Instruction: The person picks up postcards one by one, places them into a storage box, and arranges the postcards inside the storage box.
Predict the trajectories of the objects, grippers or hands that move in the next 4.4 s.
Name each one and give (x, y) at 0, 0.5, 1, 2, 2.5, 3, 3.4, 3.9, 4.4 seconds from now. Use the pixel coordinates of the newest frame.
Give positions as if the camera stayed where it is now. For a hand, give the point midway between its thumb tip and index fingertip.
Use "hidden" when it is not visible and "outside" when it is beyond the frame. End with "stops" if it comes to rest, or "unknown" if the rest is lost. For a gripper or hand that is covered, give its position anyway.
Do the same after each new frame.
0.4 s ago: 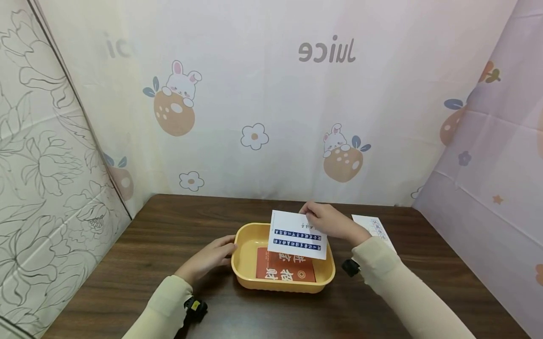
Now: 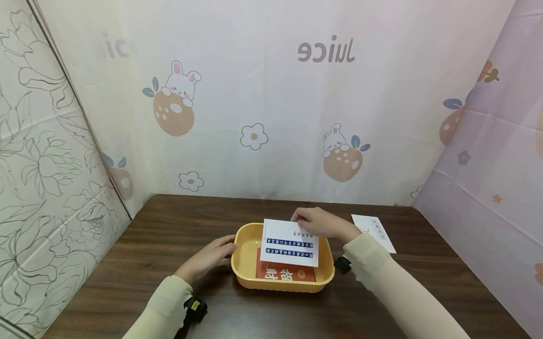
white postcard with blue text stripes: (290, 243) (287, 254) (285, 260) stops
right hand: (303, 225) (298, 235) (296, 245) (292, 250) (293, 248) (305, 232) (322, 230) (347, 229) (366, 230)

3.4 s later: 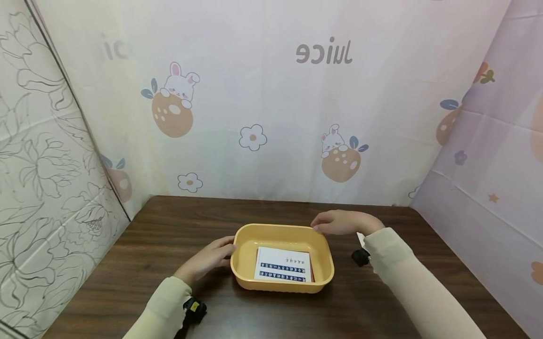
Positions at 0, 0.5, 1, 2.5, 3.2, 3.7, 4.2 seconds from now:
white postcard with yellow moon: (361, 238) (361, 238) (361, 238) (372, 233) (371, 231) (371, 233) hidden
right hand: (321, 230) (346, 229) (365, 230) (386, 239) (388, 237) (396, 238) unknown

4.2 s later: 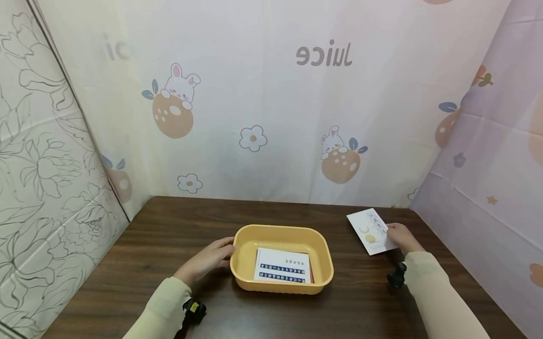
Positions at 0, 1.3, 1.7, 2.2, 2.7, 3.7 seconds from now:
white postcard with yellow moon: hidden (349, 216) (335, 215) (324, 218) (310, 224) (290, 242)

